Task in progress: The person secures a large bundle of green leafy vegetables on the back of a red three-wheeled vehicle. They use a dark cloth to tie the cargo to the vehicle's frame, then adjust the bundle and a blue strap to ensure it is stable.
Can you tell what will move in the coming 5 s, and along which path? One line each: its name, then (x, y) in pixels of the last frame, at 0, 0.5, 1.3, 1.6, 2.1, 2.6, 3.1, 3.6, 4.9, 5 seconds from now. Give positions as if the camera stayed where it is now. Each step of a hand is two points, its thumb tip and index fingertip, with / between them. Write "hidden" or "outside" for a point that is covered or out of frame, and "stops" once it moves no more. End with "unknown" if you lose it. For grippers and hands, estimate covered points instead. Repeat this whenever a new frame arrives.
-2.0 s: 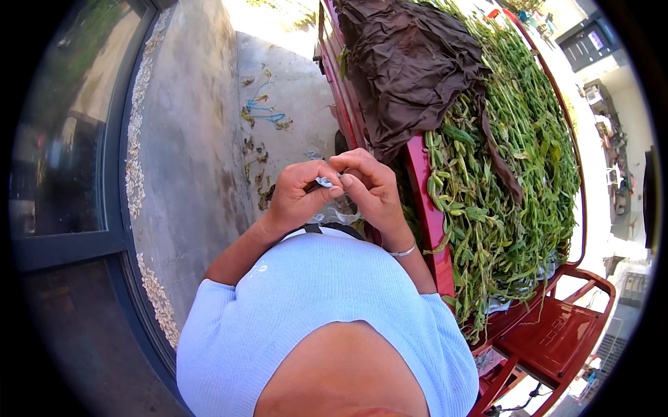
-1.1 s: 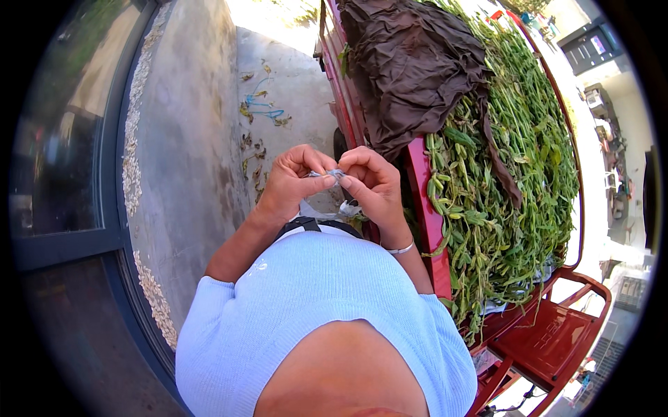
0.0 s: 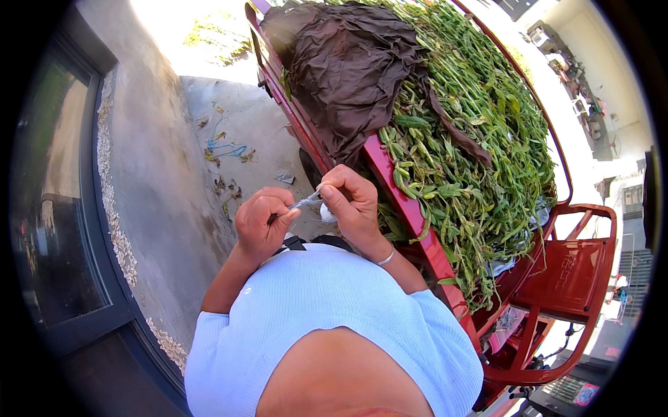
light blue fabric strap: (309, 199) (334, 247) (399, 225) (430, 133) (434, 87) (422, 99) (450, 96) stops
large dark brown cloth: (350, 71) (350, 71) (350, 71) (350, 71) (350, 71) (350, 71) (350, 71) (344, 62) (135, 101) (130, 104)
left hand: (300, 209)/(282, 211) (311, 251)/(308, 215) (359, 219)/(355, 212) (376, 136)/(368, 144) (410, 115)/(406, 102) (332, 135)/(328, 121) (297, 132)/(306, 139) (300, 113)/(310, 109) (100, 69)/(110, 72) (110, 64)/(123, 61)
right hand: (322, 189)/(325, 193) (349, 247)/(361, 229) (450, 246)/(467, 248) (497, 141)/(504, 144) (474, 82)/(479, 74) (463, 82)/(464, 77) (357, 164)/(348, 153) (333, 133)/(334, 115) (414, 105)/(422, 78) (334, 91)/(340, 63)

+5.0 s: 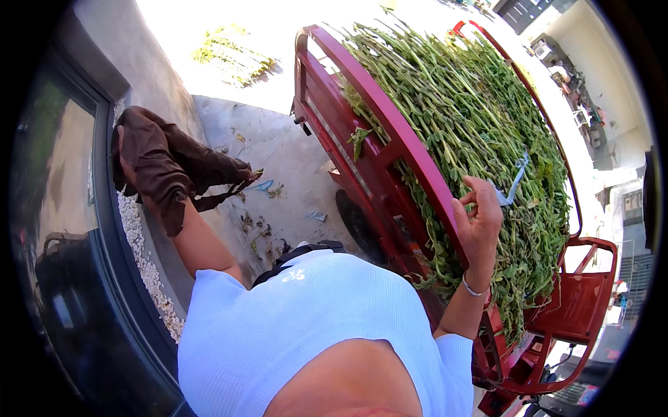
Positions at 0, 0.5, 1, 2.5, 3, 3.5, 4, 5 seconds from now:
large dark brown cloth: (167, 165) (277, 155) (288, 137) (284, 61) (280, 69) (261, 32) (293, 55) (302, 91)
left hand: (134, 112)/(153, 108) (238, 127)/(251, 121) (247, 118)/(255, 113) (289, 29)/(295, 33) (301, 34)/(303, 36) outside (314, 11)/(315, 17) (335, 47)/(330, 60)
right hand: (454, 204)/(466, 179) (278, 166)/(280, 120) (294, 88)/(279, 94) (298, 31)/(298, 29) (278, 49)/(275, 51) (338, 283)/(339, 292) (321, 56)/(321, 57) (320, 42)/(329, 42)

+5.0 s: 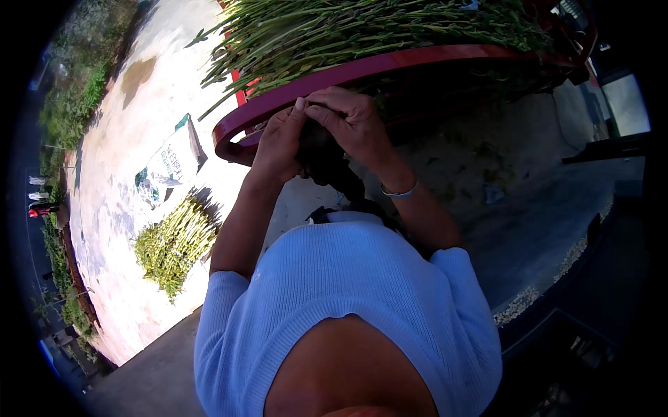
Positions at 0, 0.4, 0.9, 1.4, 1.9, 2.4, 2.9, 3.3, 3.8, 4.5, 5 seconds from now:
large dark brown cloth: (324, 158) (307, 164) (234, 178) (209, 201) (303, 183) (334, 166) (337, 165) (353, 175) (296, 177) (219, 227) (191, 248)
short dark brown cloth strip: hidden hidden hidden (453, 173) (454, 145) (461, 160) (433, 171) stops
bunch of dark brown cloth strips: hidden hidden hidden hidden hidden hidden hidden hidden hidden (490, 185) (386, 188)
left hand: (302, 98)/(322, 108) (254, 125)/(270, 129) (122, 169)/(129, 170) (175, 147)/(191, 155) (236, 141)/(250, 154) (284, 125)/(298, 139) (315, 119)/(340, 140) (342, 158)/(343, 153) (242, 150)/(249, 152) (104, 266)/(109, 269) (221, 184)/(229, 182)
right hand: (309, 112)/(307, 100) (297, 106)/(292, 124) (448, 134)/(453, 135) (456, 147)/(453, 156) (480, 128)/(472, 132) (493, 136)/(486, 139) (413, 143)/(413, 130) (346, 136)/(343, 132) (353, 192)/(356, 192) (521, 181)/(522, 185) (366, 164)/(363, 169)

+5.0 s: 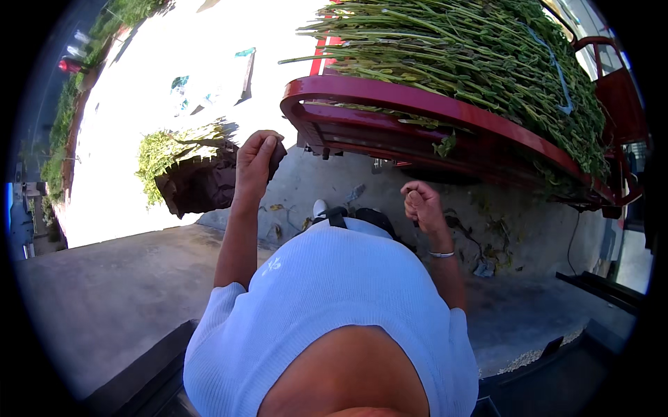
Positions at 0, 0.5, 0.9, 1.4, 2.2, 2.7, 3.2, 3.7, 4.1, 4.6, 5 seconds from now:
large dark brown cloth: (209, 182) (345, 176) (348, 189) (340, 187) (211, 183) (116, 235) (214, 184) (338, 191) (321, 193) (270, 163) (228, 210)
bunch of dark brown cloth strips: (415, 221) hidden hidden hidden (449, 241) (544, 299) (345, 183) (375, 189) (392, 193) (407, 197) (451, 251)
left hand: (272, 137)/(280, 139) (338, 170)/(333, 147) (348, 179)/(345, 175) (318, 157)/(324, 159) (107, 172)/(114, 178) (45, 203)/(51, 211) (252, 162)/(261, 157) (326, 177)/(323, 162) (284, 143)/(294, 145) (167, 128)/(173, 128) (141, 135)/(148, 134)
right hand: (411, 191)/(404, 192) (352, 162)/(353, 160) (352, 177)/(353, 165) (382, 170)/(375, 185) (531, 258)/(532, 259) (557, 296)/(560, 299) (340, 176)/(344, 180) (329, 164)/(326, 161) (344, 183)/(344, 193) (463, 200)/(468, 203) (482, 241)/(488, 245)

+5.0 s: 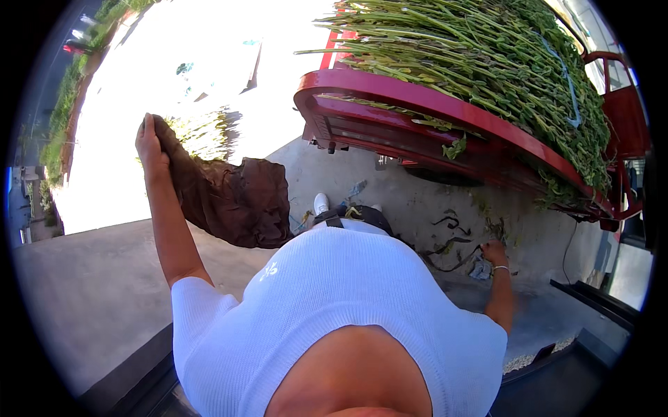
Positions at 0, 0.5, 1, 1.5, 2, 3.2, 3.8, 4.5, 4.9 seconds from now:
large dark brown cloth: (232, 198) (335, 192) (358, 182) (274, 155) (229, 170) (299, 162) (182, 155) (359, 191) (344, 175)
bunch of dark brown cloth strips: (451, 253) (445, 236) (438, 219) (431, 201) (437, 249) (396, 189) (490, 265) (446, 225) (381, 173)
left hand: (146, 116)/(153, 116) (347, 163)/(354, 158) (355, 163)/(354, 166) (187, 114)/(190, 120) (222, 110)/(230, 116) (215, 119)/(223, 119) (114, 117)/(122, 115) (356, 172)/(361, 175) (301, 131)/(301, 136)
right hand: (482, 246)/(487, 250) (337, 165)/(343, 144) (371, 148)/(368, 151) (483, 244)/(486, 244) (454, 227)/(457, 221) (408, 213)/(418, 214) (518, 272)/(522, 275) (367, 158)/(366, 152) (373, 191)/(382, 199)

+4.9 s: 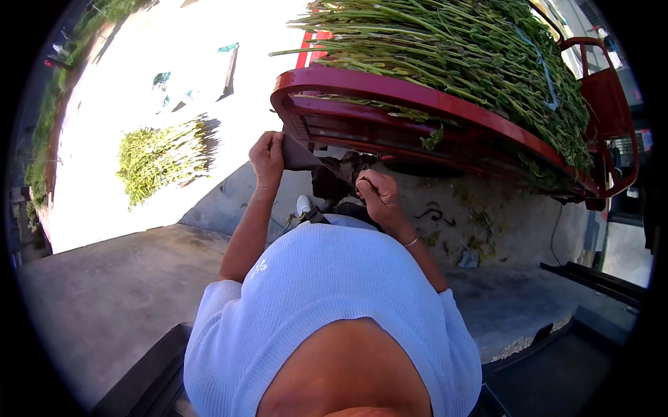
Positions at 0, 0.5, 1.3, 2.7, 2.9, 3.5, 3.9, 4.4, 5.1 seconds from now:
large dark brown cloth: (324, 173) (183, 179) (327, 180) (243, 166) (178, 185) (321, 184) (333, 178) (304, 163) (158, 180)
bunch of dark brown cloth strips: (360, 167) (481, 224) hidden (422, 195) (490, 231) (440, 210) (351, 177) (354, 170) (473, 248)
left hand: (278, 133)/(279, 138) (96, 176)/(102, 182) (328, 163)/(319, 142) (143, 146)/(144, 146) (96, 180)/(99, 180) (320, 147)/(326, 145) (336, 175)/(339, 164) (249, 129)/(258, 133) (165, 125)/(169, 122)
right hand: (353, 185)/(363, 193) (513, 247)/(513, 250) (327, 153)/(327, 148) (474, 217)/(474, 219) (509, 250)/(514, 253) (318, 174)/(322, 153) (348, 156)/(346, 152) (364, 194)/(373, 195) (466, 238)/(474, 241)

